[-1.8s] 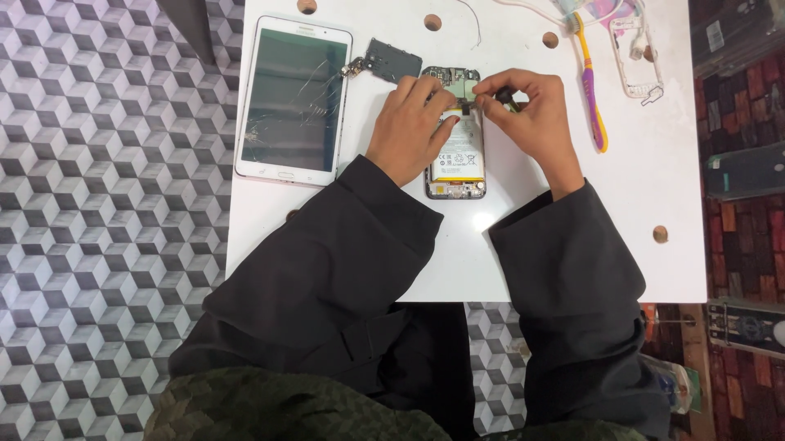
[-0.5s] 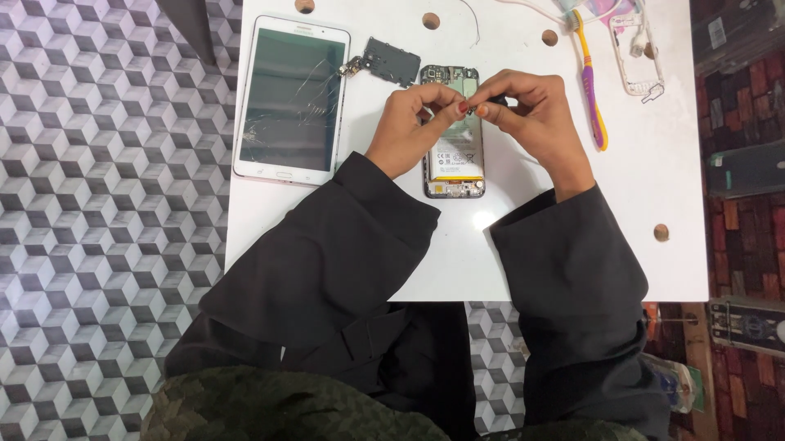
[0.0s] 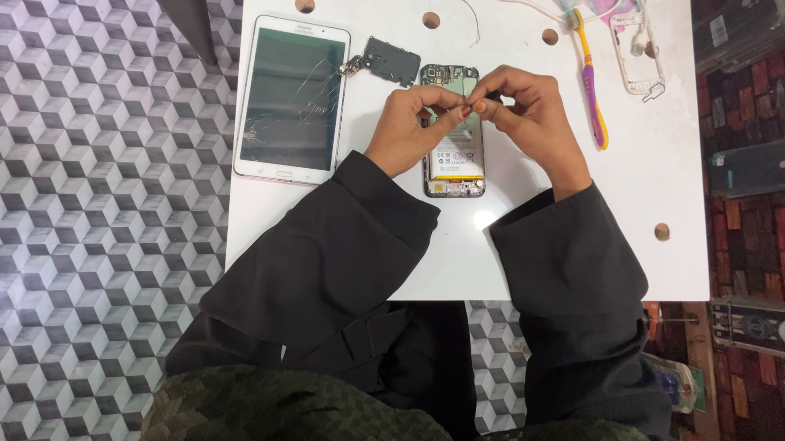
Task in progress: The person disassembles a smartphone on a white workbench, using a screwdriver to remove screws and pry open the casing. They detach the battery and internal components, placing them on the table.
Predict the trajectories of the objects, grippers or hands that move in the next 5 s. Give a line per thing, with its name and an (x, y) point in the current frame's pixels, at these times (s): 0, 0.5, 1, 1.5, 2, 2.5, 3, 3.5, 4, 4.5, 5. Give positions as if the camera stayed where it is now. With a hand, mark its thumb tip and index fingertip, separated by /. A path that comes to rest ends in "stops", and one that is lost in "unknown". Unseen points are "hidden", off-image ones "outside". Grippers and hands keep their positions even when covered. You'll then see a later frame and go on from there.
black and green screwdriver: (505, 105) (517, 112) (525, 109) (511, 113) (515, 111) (518, 110) (538, 99) (551, 106) (550, 109) (545, 107) (543, 106)
left hand: (463, 114)/(467, 112) (459, 108)/(462, 105) (462, 141)/(453, 104) (465, 137)/(456, 100) (460, 135)/(458, 96) (459, 134)/(459, 101) (495, 182)/(486, 164) outside outside outside (485, 160)/(499, 153)
right hand: (475, 105)/(473, 99) (468, 102)/(467, 96) (479, 94)/(476, 87) (478, 102)/(472, 94) (498, 100)/(472, 95) (479, 112)/(473, 100) (505, 79)/(503, 76) (506, 76)/(509, 76) (504, 85)/(505, 80) (498, 90)/(499, 85) (492, 95)/(491, 88)

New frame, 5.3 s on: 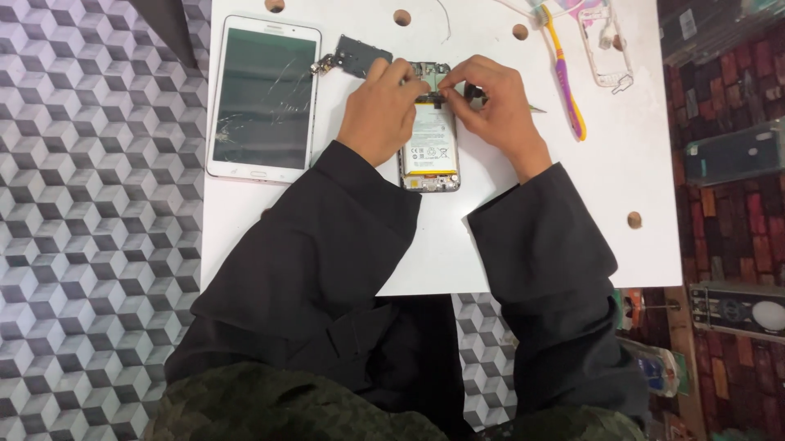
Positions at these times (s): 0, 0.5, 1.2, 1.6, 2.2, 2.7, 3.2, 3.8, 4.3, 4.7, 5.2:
black and green screwdriver: (500, 99) (496, 100) (489, 110) stops
left hand: (409, 104)/(424, 90) (411, 107)/(426, 89) (411, 108)/(426, 89) (408, 109)/(432, 87) (406, 108)/(423, 81) (478, 366)/(487, 363) (512, 440)/(499, 412) (417, 115)/(430, 99) (419, 115)/(424, 92) stops
right hand: (449, 92)/(446, 84) (447, 99)/(442, 89) (446, 100)/(437, 95) (457, 96)/(440, 90) (462, 98)/(442, 90) (465, 91)/(444, 85) (464, 93)/(442, 88) (458, 101)/(436, 96) (458, 100)/(436, 93) (450, 104)/(437, 94) (442, 100)/(439, 90)

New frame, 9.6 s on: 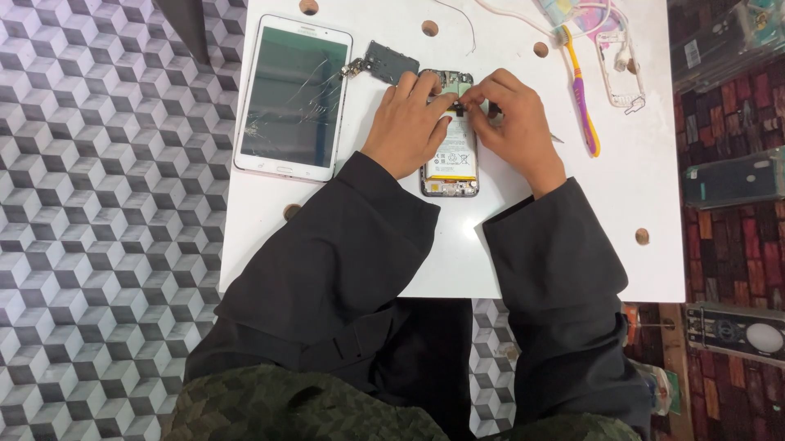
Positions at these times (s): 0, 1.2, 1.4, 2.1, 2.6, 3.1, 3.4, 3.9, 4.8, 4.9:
black and green screwdriver: (514, 120) (511, 123) (510, 123) (510, 126) (509, 123) (509, 121) hidden hidden (506, 124) (499, 140)

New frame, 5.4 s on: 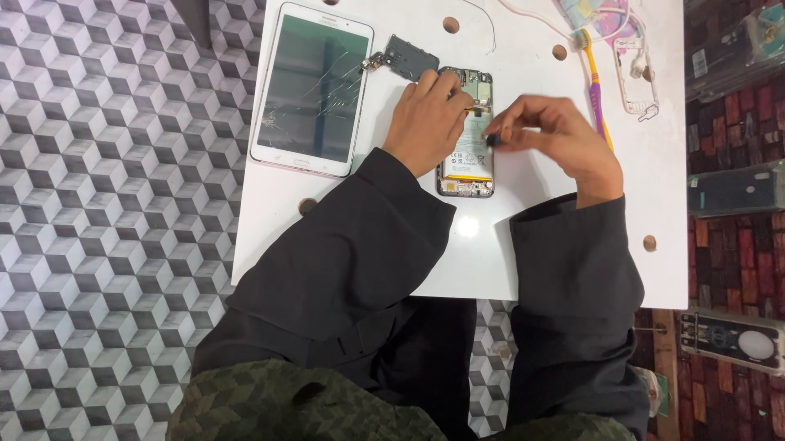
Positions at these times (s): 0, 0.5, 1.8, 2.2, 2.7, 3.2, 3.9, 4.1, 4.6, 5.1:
white phone battery with yellow edges: (467, 147) (467, 147) (467, 147) (467, 147) (467, 147) (464, 144) (468, 117) (492, 92) (543, 62) (516, 61)
black and green screwdriver: (527, 137) (540, 108) (545, 100) stops
left hand: (463, 116)/(468, 106) (464, 115)/(467, 107) (463, 116)/(464, 109) (461, 117)/(464, 109) (460, 116)/(464, 108) (472, 184)/(458, 108) (474, 99)/(453, 75) (464, 66)/(455, 57) (441, 111)/(460, 98) (468, 130)/(462, 106)
right hand: (514, 139)/(507, 136) (503, 96)/(501, 88) (500, 117)/(480, 101) (500, 125)/(480, 107) (503, 121)/(481, 106) (529, 114)/(501, 105) (497, 97)/(491, 72) (488, 103)/(501, 57) (545, 73)/(584, 39) (527, 104)/(524, 66)

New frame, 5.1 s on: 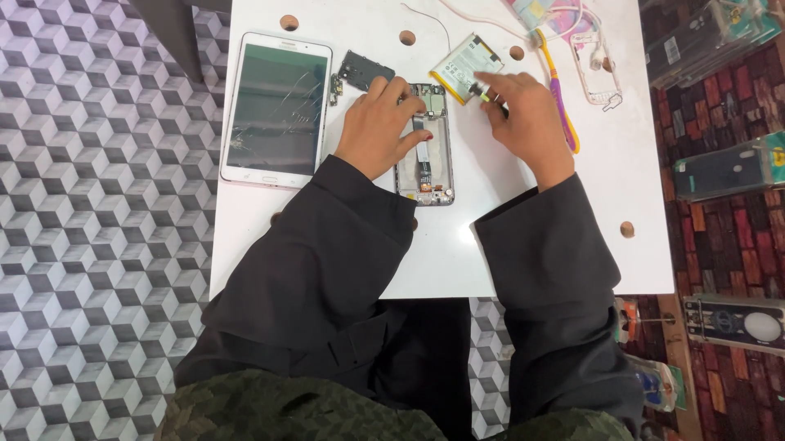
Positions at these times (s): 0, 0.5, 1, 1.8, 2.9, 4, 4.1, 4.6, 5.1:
black and green screwdriver: (495, 102) (494, 83) (541, 64) (497, 74) (481, 86) (442, 128) (447, 121) (440, 126) (451, 110)
left hand: (429, 136)/(421, 114) (414, 109)/(411, 107) (412, 106)/(411, 105) (404, 108)/(414, 104) (405, 111)/(419, 69) (392, 113)/(417, 62) (398, 106)/(417, 59) (402, 113)/(415, 59) (409, 131)/(422, 59)
right hand: (486, 106)/(475, 70) (502, 68)/(519, 38) (535, 57)/(561, 25) (492, 70)/(490, 66) (487, 73)/(469, 84) (437, 132)/(427, 124) (438, 126)/(430, 118) (432, 132)/(428, 125) (433, 118)/(436, 107)

